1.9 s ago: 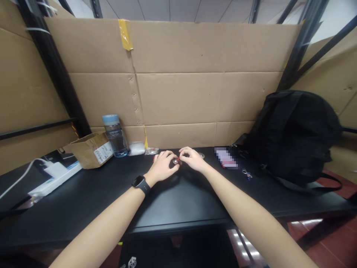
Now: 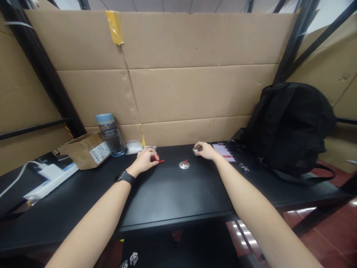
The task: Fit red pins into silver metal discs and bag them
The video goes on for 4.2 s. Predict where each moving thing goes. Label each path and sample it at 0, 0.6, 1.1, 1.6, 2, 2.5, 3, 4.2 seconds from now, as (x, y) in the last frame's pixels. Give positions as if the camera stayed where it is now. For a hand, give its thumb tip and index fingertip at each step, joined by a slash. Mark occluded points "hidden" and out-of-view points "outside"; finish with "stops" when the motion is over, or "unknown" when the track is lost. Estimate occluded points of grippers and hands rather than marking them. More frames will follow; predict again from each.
silver metal disc: (196, 150) (196, 150) (197, 151) (196, 149) (196, 150) (184, 150) (171, 150) (173, 150)
small red pin: (161, 162) (163, 161) (165, 160) (165, 157) (165, 153) (166, 149) (168, 150) (171, 151)
left hand: (158, 162)/(158, 161) (163, 160)/(162, 162) (165, 160)/(164, 161) (164, 157)/(163, 159) (165, 154)/(165, 153) (165, 150)/(166, 151) (170, 151)/(171, 152) (170, 151)/(171, 152)
right hand: (196, 154)/(194, 148) (197, 153)/(195, 147) (197, 154)/(195, 148) (196, 152)/(195, 146) (196, 153)/(195, 148) (184, 155)/(184, 147) (170, 155)/(174, 151) (173, 152)/(173, 153)

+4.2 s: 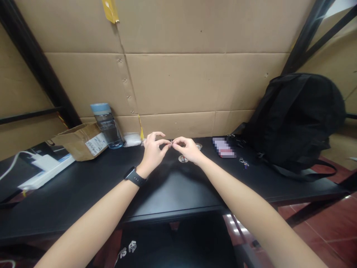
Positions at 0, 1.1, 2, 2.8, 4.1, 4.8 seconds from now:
silver metal disc: (182, 159) (182, 159) (182, 158) (174, 149) (164, 161) (168, 159)
silver metal disc: (172, 143) (174, 151) (171, 154) (172, 148) (164, 159) (167, 158)
small red pin: (170, 144) hidden (170, 152) hidden hidden hidden
left hand: (169, 144)/(170, 145) (173, 148)/(173, 139) (171, 152)/(170, 153) (171, 148)/(170, 148) (164, 158)/(163, 159) (168, 165)/(171, 152)
right hand: (173, 145)/(172, 147) (177, 147)/(178, 149) (184, 158)/(184, 157) (175, 145)/(175, 148) (177, 155)/(173, 151) (177, 156)/(173, 152)

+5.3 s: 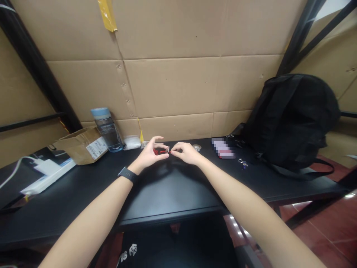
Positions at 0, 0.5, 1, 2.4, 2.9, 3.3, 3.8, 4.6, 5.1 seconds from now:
silver metal disc: (166, 150) (167, 150) (163, 166) (158, 165) (167, 164) (167, 166) (170, 160) (174, 156) (173, 156)
silver metal disc: (165, 148) (165, 148) (169, 147) (168, 158) (168, 161) (169, 162) (172, 158) (176, 155) (175, 155)
left hand: (168, 156)/(164, 140) (170, 156)/(165, 140) (173, 154)/(167, 138) (156, 166)/(155, 162) (163, 162)/(162, 162) (159, 158)/(159, 158) (160, 158)/(160, 158) (134, 151)/(137, 148) (135, 150)/(138, 148)
right hand: (171, 153)/(170, 154) (174, 152)/(174, 155) (170, 147)/(168, 146) (169, 166)/(165, 157) (170, 168)/(166, 160) (170, 172)/(165, 163) (175, 165)/(166, 160) (176, 161)/(169, 155) (176, 161)/(169, 155)

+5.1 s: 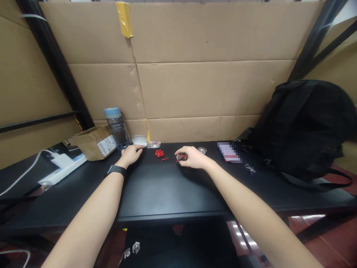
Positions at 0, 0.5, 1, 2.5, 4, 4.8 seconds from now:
silver metal disc: (179, 157) (179, 157) (179, 157) (194, 157) (186, 160) (182, 158)
silver metal disc: (181, 156) (181, 156) (181, 156) (195, 156) (187, 159) (183, 157)
small clear plastic bag: (140, 141) (140, 141) (141, 142) (184, 158) (182, 160) (181, 160)
left hand: (141, 150)/(144, 147) (142, 151)/(144, 147) (140, 147)/(140, 140) (186, 175)/(191, 166) (184, 179)/(189, 170) (170, 158)/(175, 159)
right hand: (182, 163)/(175, 156) (182, 163)/(175, 156) (181, 163)/(175, 156) (194, 168)/(189, 161) (186, 163)/(188, 153) (193, 151)/(190, 147)

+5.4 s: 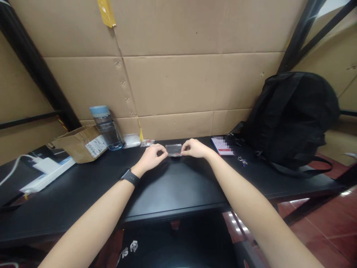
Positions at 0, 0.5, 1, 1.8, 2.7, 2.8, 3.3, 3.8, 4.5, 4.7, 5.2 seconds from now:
silver metal disc: (175, 153) (174, 156) (172, 155) (169, 152) (161, 141) (161, 141) (161, 141) (161, 141) hidden hidden hidden
silver metal disc: (176, 153) (175, 155) (173, 154) (170, 151) (162, 140) (162, 140) (162, 140) (162, 140) hidden hidden hidden
silver metal disc: hidden (197, 145) (197, 145) (197, 145) (194, 146) (194, 146) (196, 146) (193, 149) (185, 145) (176, 145) (171, 144)
small red pin: hidden hidden hidden (159, 156) (161, 155) (161, 157) (162, 159) (167, 161) (168, 154) (168, 148) (169, 148)
small clear plastic bag: (174, 150) (174, 155) (173, 154) (168, 153) (160, 141) (160, 141) (160, 141) (160, 141) (160, 141) (160, 141) hidden
left hand: (167, 154)/(167, 156) (168, 156)/(169, 152) (169, 159)/(172, 148) (146, 143)/(146, 137) (160, 158)/(160, 155) (161, 159)/(161, 156) (162, 158)/(162, 160) (166, 160)/(165, 163) (166, 153)/(167, 155) (167, 149)/(167, 153) (168, 148)/(165, 148)
right hand: (182, 154)/(182, 154) (181, 154)/(176, 153) (179, 157)/(174, 153) (176, 157)/(170, 155) (187, 141)/(184, 139) (195, 142)/(192, 139) (196, 149)/(195, 143) (193, 153)/(192, 146) (185, 149)/(183, 144) (177, 151)/(175, 143) (174, 151)/(172, 141)

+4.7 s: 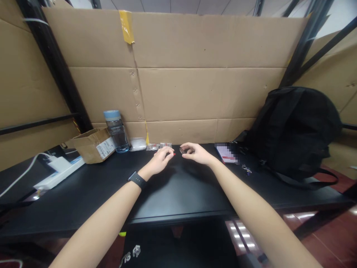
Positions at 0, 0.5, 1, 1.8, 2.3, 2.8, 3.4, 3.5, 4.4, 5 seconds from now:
left hand: (173, 154)/(173, 157) (174, 153)/(171, 153) (174, 153)/(172, 148) (174, 153)/(176, 150) (174, 152)/(174, 150) (174, 151)/(174, 151) (174, 151)/(175, 150) (174, 151)/(175, 150) (175, 151)/(177, 152) (173, 152)/(174, 154)

